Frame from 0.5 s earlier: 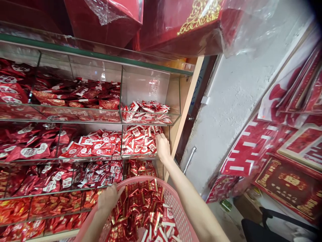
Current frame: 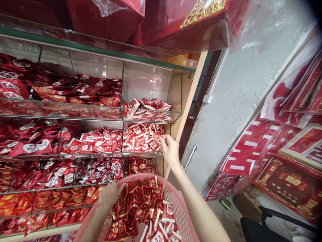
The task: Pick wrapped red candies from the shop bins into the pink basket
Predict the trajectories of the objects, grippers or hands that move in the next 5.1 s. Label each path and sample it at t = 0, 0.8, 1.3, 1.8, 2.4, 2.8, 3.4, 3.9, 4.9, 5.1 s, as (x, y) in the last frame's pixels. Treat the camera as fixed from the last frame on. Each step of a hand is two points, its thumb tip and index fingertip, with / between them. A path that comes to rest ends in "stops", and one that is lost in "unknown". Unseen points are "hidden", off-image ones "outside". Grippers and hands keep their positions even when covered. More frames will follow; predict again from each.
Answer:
pink plastic basket: (138, 218) (136, 227) (134, 228) (138, 225) (139, 223) (138, 221) (136, 227) (135, 230) (135, 226) (135, 225)
red and white wrapped candy: (157, 137) (168, 215) (163, 230) hidden hidden hidden hidden hidden hidden hidden
red and white wrapped candy: hidden hidden hidden hidden (154, 145) (153, 143) (159, 151) (172, 212) hidden hidden
right hand: (162, 138)/(159, 139) (171, 220)/(171, 220) outside unknown

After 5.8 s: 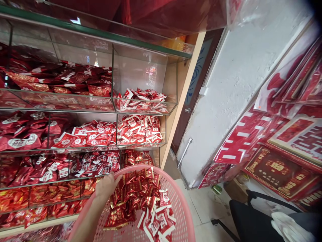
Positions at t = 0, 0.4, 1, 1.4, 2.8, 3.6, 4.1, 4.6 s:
red and white wrapped candy: hidden hidden (147, 132) (146, 134) (163, 196) (166, 196) (165, 199) hidden

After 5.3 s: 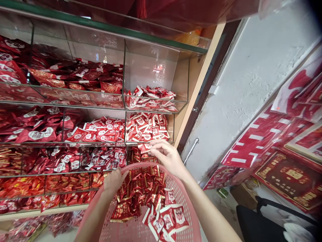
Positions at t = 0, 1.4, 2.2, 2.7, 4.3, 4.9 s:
red and white wrapped candy: (144, 148) (176, 205) hidden hidden hidden hidden
right hand: (153, 151)/(151, 152) (183, 209)/(181, 211) (141, 136)/(151, 129) (147, 138)/(151, 132) unknown

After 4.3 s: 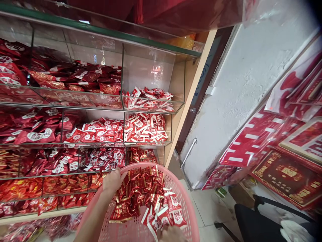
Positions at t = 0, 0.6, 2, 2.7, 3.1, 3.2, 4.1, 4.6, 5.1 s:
red and white wrapped candy: hidden (144, 131) (157, 145) (145, 205) (144, 213) stops

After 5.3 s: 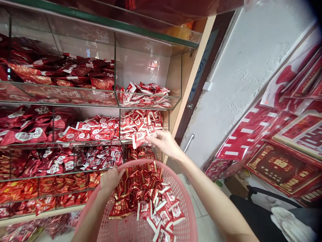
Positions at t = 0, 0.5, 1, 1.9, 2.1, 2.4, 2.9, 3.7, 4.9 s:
pink plastic basket: (136, 208) (136, 209) (136, 209) (138, 205) (138, 204) (138, 204) (136, 208) (136, 207) (140, 201)
red and white wrapped candy: (140, 138) (155, 194) (159, 196) hidden hidden hidden hidden hidden hidden
red and white wrapped candy: hidden hidden hidden hidden hidden (139, 131) (150, 182) (156, 205) hidden
right hand: (147, 138)/(152, 144) (158, 192)/(165, 191) (161, 196)/(166, 194) (140, 145)/(141, 141) (133, 142)/(132, 139) (140, 129)/(139, 132) (153, 174)/(155, 177) (168, 218)/(166, 219) (125, 127)/(130, 131)

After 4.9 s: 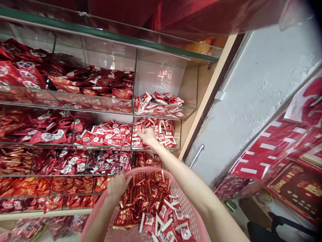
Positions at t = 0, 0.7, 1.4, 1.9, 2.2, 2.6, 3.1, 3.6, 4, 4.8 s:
pink plastic basket: (146, 214) (143, 224) (141, 225) (144, 223) (145, 220) (144, 215) (144, 216) (144, 220) stops
red and white wrapped candy: (141, 132) (153, 176) (171, 208) (161, 215) hidden hidden hidden hidden hidden hidden
red and white wrapped candy: hidden hidden hidden hidden hidden hidden (159, 135) (157, 145) (167, 189) (168, 218)
right hand: (137, 133)/(142, 137) (160, 173)/(163, 178) (186, 213)/(181, 219) (164, 221)/(167, 225) (158, 215)/(166, 212) (159, 145)/(161, 143) (162, 136)/(160, 137) (161, 143)/(161, 146) (166, 178)/(168, 183) (179, 227)/(174, 233)

